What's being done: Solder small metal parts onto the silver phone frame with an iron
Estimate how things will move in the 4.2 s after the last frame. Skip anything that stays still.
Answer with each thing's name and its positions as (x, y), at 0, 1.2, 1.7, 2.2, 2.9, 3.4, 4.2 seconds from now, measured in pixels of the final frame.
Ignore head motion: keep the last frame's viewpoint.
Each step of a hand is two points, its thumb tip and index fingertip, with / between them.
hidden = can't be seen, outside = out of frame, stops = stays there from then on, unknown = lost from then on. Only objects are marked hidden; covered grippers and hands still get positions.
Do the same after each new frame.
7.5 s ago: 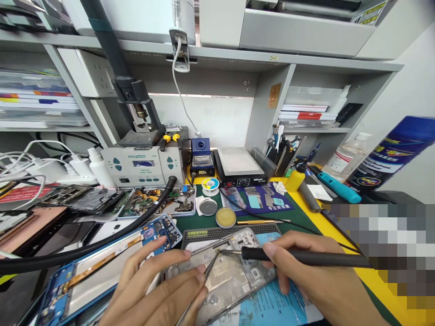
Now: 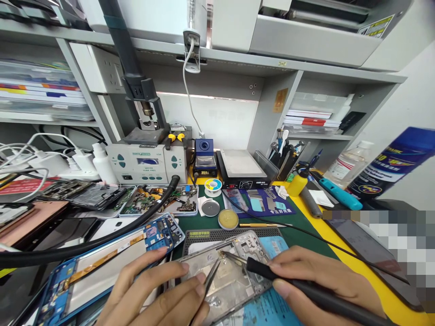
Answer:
black soldering iron: (304, 289) (306, 288) (308, 294) (307, 294) (309, 279) (304, 257) (295, 247)
right hand: (277, 277)/(268, 280) (276, 273)/(269, 276) (281, 279)/(272, 280) (280, 281)/(275, 289) (275, 268)/(273, 275) (265, 247)/(275, 267) (263, 234)/(274, 260)

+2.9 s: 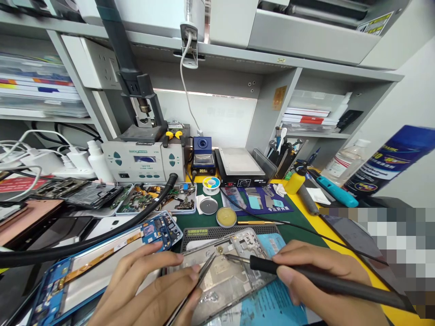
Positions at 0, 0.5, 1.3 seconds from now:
black soldering iron: (306, 275) (301, 254) (293, 244)
right hand: (273, 264)/(270, 272) (262, 244)/(272, 263) (260, 231)/(271, 257)

